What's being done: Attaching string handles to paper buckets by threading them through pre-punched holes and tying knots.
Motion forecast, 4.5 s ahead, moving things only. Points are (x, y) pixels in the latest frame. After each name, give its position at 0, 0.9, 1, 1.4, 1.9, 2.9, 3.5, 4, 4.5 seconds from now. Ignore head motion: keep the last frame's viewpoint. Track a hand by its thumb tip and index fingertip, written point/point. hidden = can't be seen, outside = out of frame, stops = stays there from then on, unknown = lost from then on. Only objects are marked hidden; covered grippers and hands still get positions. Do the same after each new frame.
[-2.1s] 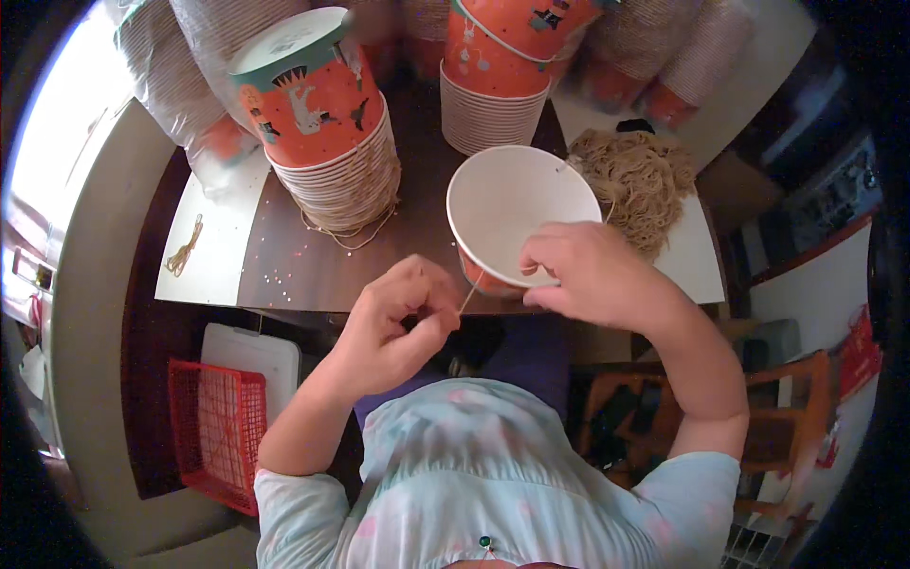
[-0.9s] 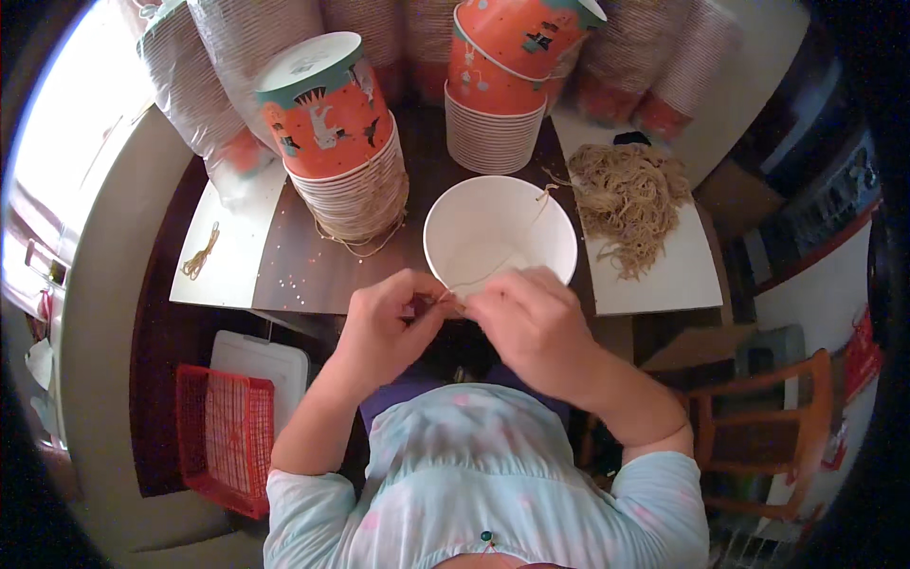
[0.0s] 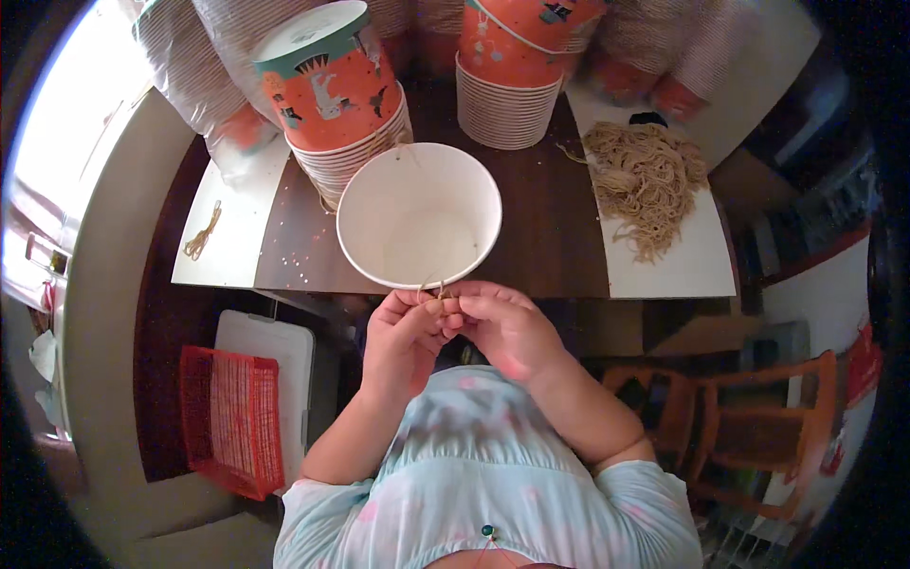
orange paper bucket: (419, 216) (419, 214) (419, 215) (423, 207) (443, 199) (464, 229) (455, 226) (178, 43) (320, 68)
piece of tan twine: (439, 292) (445, 292) (445, 291) (436, 290) (445, 272) (415, 255) (368, 264) hidden hidden
left hand: (431, 303)/(427, 302) (445, 311)/(440, 297) (441, 309)/(438, 297) (429, 300)/(429, 295) (435, 286)/(433, 280) (386, 287)/(393, 276) (316, 272)/(355, 263) (195, 153)/(180, 64) (310, 113)/(291, 92)
right hand: (464, 299)/(445, 295) (461, 285)/(447, 278) (462, 285)/(447, 279) (466, 279)/(471, 273) (475, 291)/(484, 267) (445, 304)/(451, 300) (507, 187)/(507, 169) (342, 58)/outside (384, 107)/(395, 70)

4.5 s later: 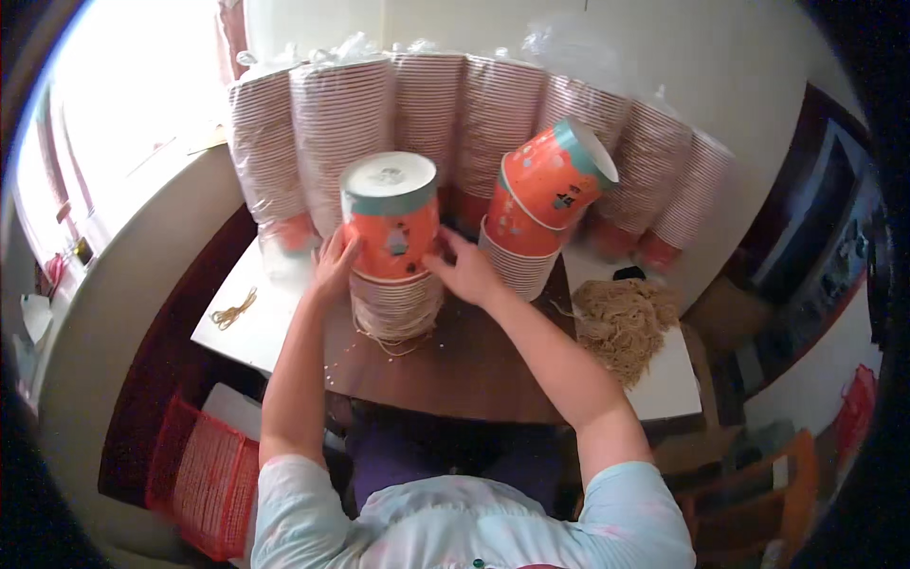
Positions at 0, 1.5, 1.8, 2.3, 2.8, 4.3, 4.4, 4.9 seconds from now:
orange paper bucket: (559, 174) (490, 345) stops
piece of tan twine: hidden hidden (581, 290) (584, 269) (587, 263) (516, 431) (515, 433) (499, 437)
left hand: (365, 245)/(349, 219) (501, 414)/(509, 390) (502, 338)/(505, 322) (580, 263)/(571, 266) (539, 183)/(536, 188) (488, 430)/(494, 416) (488, 434)/(492, 416) (492, 443)/(489, 438)
right hand: (429, 260)/(439, 228) (557, 311)/(562, 306) (577, 274)/(576, 275) (602, 260)/(596, 263) (628, 348)/(633, 348) (516, 421)/(517, 413) (514, 424)/(515, 418) (504, 443)/(507, 433)

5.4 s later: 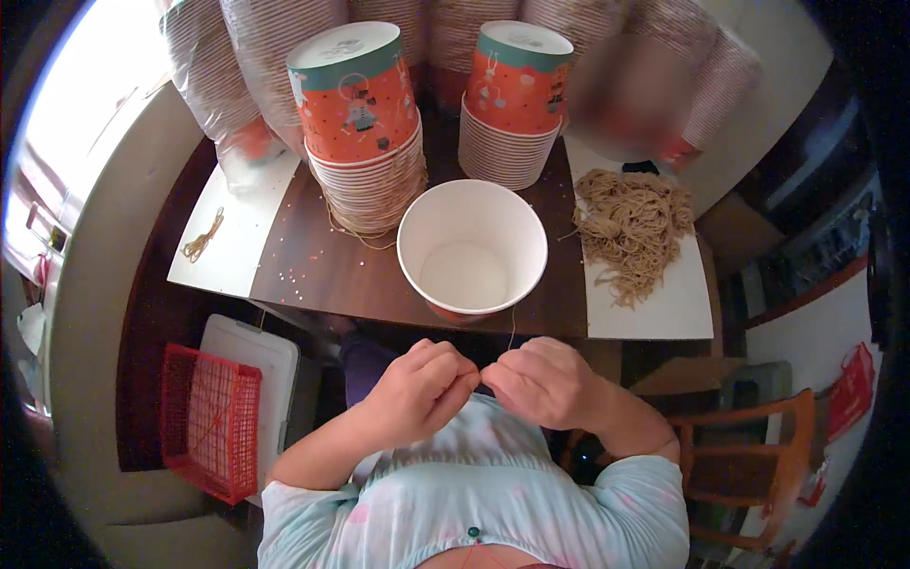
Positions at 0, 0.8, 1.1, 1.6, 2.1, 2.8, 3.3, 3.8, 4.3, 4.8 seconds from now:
orange paper bucket: (471, 250) (477, 265) (487, 284) (491, 290) (494, 285) (504, 293) (505, 292) (506, 291) (512, 288) (512, 282)
piece of tan twine: (495, 358) (517, 224) (504, 230) (491, 228) (475, 226) (467, 251) (458, 249) (458, 248) (447, 252) (473, 259)
left hand: (471, 381)/(469, 377) (464, 204)/(472, 194) (453, 223)/(456, 220) (457, 231)/(446, 229) (451, 231)/(436, 231) (446, 262)/(444, 250) (438, 251)/(445, 249) (439, 250)/(447, 246) (440, 255)/(448, 256) (434, 259)/(437, 263)
right hand: (498, 383)/(496, 370) (521, 226)/(524, 223) (510, 230)/(514, 225) (501, 231)/(505, 225) (481, 226)/(483, 220) (480, 249)/(485, 246) (469, 245)/(473, 252) (467, 245)/(473, 252) (459, 253)/(465, 260) (491, 269)/(491, 236)

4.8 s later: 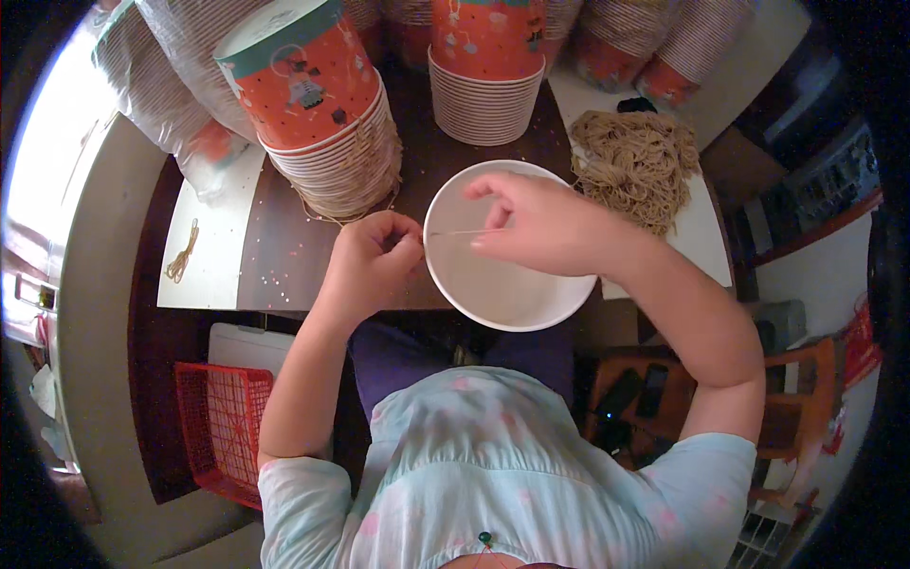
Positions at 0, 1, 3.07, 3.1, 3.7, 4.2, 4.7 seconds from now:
orange paper bucket: (510, 249) (513, 187) (505, 189) (505, 187) (460, 191) stops
piece of tan twine: (462, 232) (497, 261) (465, 259) (464, 256) (445, 282) stops
left hand: (418, 239)/(422, 242) (419, 288)/(426, 290) (450, 283)/(451, 272) (444, 280)/(451, 273) (433, 293)/(442, 292) (431, 287)/(434, 286) (436, 287)/(440, 288)
right hand: (484, 243)/(478, 202) (499, 296)/(496, 280) (469, 281)/(470, 270) (465, 280)/(464, 268) (451, 296)/(435, 280) (453, 287)/(447, 280) (453, 289)/(444, 278)

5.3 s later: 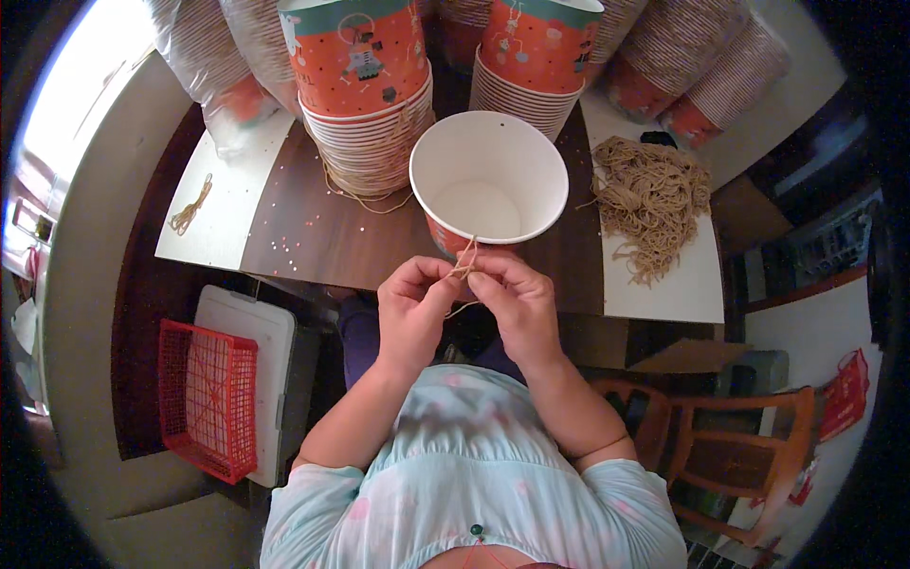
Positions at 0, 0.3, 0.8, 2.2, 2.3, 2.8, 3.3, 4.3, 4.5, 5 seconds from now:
orange paper bucket: (488, 182) (487, 182) (487, 186) (453, 184) stops
left hand: (452, 277)/(453, 275) (447, 278)/(450, 276) (449, 283)/(453, 285) (442, 278)/(444, 276) (440, 280)/(442, 276) (443, 279)/(447, 278) (445, 285)/(434, 263) (442, 276)/(434, 275) (423, 282)/(426, 273) (436, 287)/(439, 275)
right hand: (474, 273)/(466, 263) (477, 275)/(469, 266) (472, 282)/(475, 272) (466, 263)/(448, 264) (466, 264)/(448, 265) (471, 267)/(455, 267) (467, 264)/(449, 262) (462, 272)/(458, 269) stops

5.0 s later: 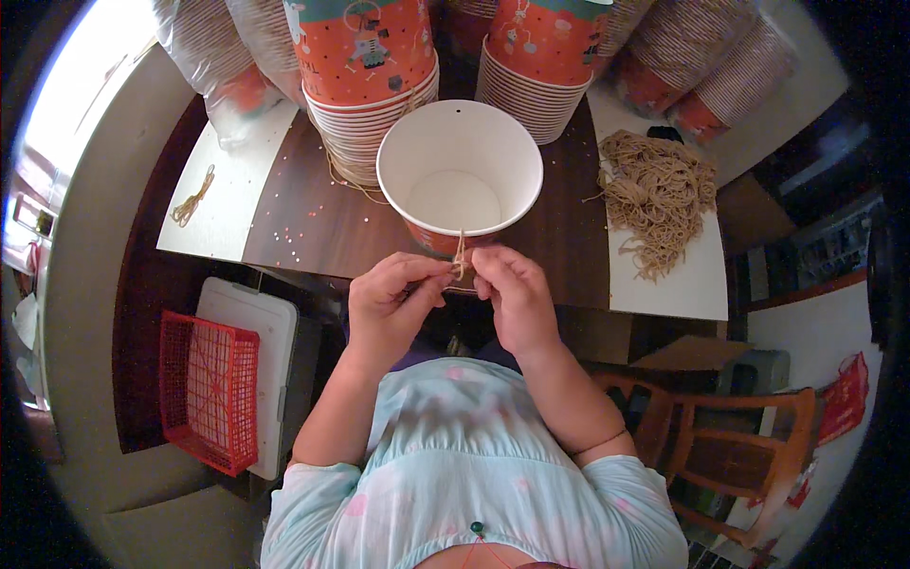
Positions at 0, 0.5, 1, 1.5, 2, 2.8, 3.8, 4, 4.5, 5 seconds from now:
orange paper bucket: (459, 174) (463, 178) (463, 176) (455, 180) (444, 178) (460, 176) (525, 197) stops
piece of tan twine: (459, 262) (456, 258) (458, 257) (460, 260) (460, 260) (483, 312) (537, 200) (576, 202) (491, 180) (492, 199)
left hand: (442, 279)/(446, 267) (427, 271)/(433, 259) (450, 276)/(447, 257) (447, 264)/(444, 264) (441, 268)/(445, 272) (465, 393)/(473, 395) (487, 130)/(485, 152) (458, 187)/(459, 201) (483, 150)/(490, 181) (478, 197)/(475, 201)
right hand: (475, 257)/(462, 261) (478, 251)/(472, 252) (482, 257)/(489, 259) (487, 252)/(497, 254) (485, 241)/(501, 239) (484, 249)/(489, 242) (515, 126)/(505, 123) (558, 146)/(555, 151) (498, 190)/(486, 166) (501, 201)/(498, 192)

